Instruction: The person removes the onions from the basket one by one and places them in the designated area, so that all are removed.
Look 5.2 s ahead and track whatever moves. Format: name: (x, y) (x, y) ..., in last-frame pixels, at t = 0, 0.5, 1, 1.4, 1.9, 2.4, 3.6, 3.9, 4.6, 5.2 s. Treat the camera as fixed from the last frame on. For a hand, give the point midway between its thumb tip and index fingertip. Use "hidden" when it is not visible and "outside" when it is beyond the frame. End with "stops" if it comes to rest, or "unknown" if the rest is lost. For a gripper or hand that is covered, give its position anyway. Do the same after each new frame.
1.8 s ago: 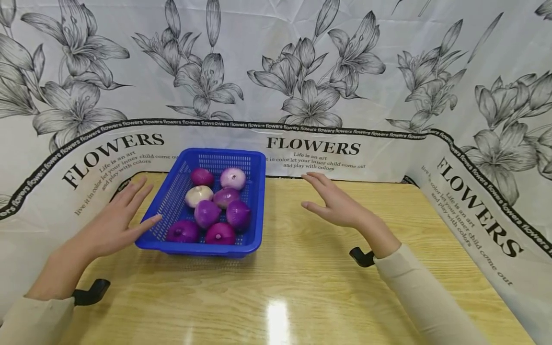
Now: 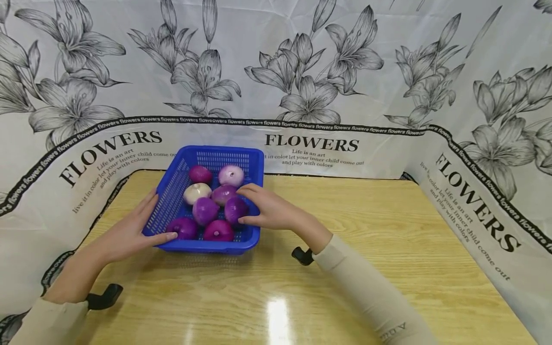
purple onion: (236, 211) (236, 211) (234, 210) (232, 211) (230, 214) (227, 208) (245, 193) (256, 191) (272, 184) (283, 177)
right hand: (246, 206) (240, 208) (243, 211) (240, 211) (243, 217) (238, 210) (252, 193) (263, 192) (279, 185) (290, 177)

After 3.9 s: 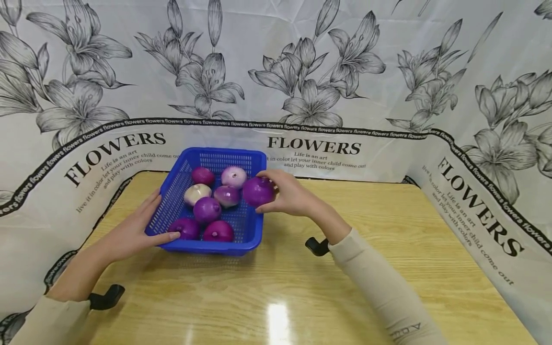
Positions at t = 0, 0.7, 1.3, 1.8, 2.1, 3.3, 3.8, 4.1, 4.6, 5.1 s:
purple onion: (259, 192) (274, 185) (286, 178) (287, 181) (285, 182) stops
right hand: (265, 193) (281, 186) (292, 179) (294, 180) (292, 181) (291, 182) (296, 182) (295, 182) (284, 189) (271, 195)

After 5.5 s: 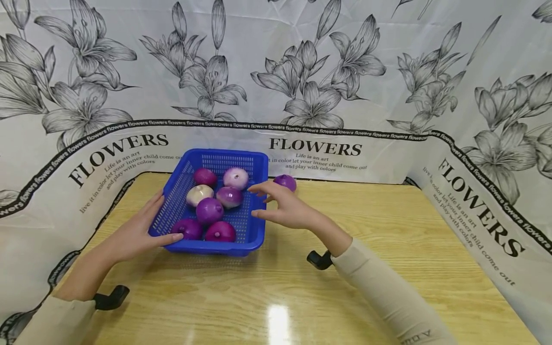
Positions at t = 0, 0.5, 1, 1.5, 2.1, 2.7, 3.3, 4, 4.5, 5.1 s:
magenta onion: (221, 234) (221, 234) (221, 234) (219, 232) (217, 232) (226, 222) (248, 208) (283, 200) (303, 194) (310, 187)
right hand: (260, 202) (241, 219) (231, 230) (228, 233) (226, 234) (232, 224) (254, 208) (291, 201) (310, 195) (317, 185)

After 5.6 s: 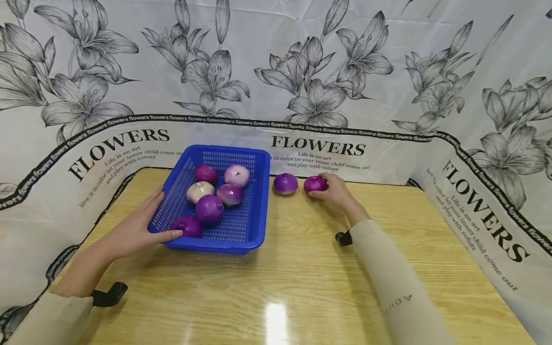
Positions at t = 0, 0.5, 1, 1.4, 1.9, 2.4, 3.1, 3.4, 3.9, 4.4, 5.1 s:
dark purple onion: (186, 227) (186, 227) (186, 227) (186, 227) (186, 227) (186, 227) (186, 227) (186, 227) (186, 227) (187, 226) (215, 210)
right hand: (322, 183) (321, 181) (325, 183) (331, 181) (324, 189) (282, 202) (229, 215) (210, 221) (195, 228) (193, 228) (222, 214)

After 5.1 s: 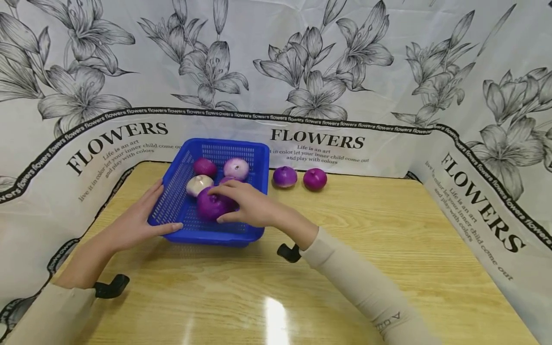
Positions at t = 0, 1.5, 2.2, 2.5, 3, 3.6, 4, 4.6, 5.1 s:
dark purple onion: (215, 203) (320, 188) (341, 183) stops
right hand: (222, 207) (324, 187) (345, 183) (347, 179) (352, 177) (353, 177) (357, 181) (333, 190) (288, 199)

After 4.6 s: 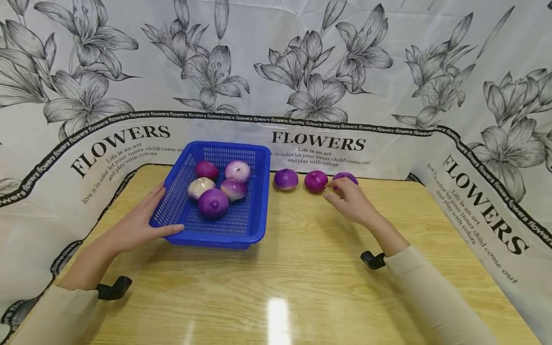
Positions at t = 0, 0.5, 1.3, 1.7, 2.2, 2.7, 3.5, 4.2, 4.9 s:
violet onion: (213, 203) (213, 203) (213, 203) (213, 204) (206, 211) (207, 220) (217, 198) (259, 189) (282, 190)
right hand: (333, 191) (289, 201) (231, 206) (223, 207) (214, 213) (214, 220) (224, 199) (265, 190) (289, 190)

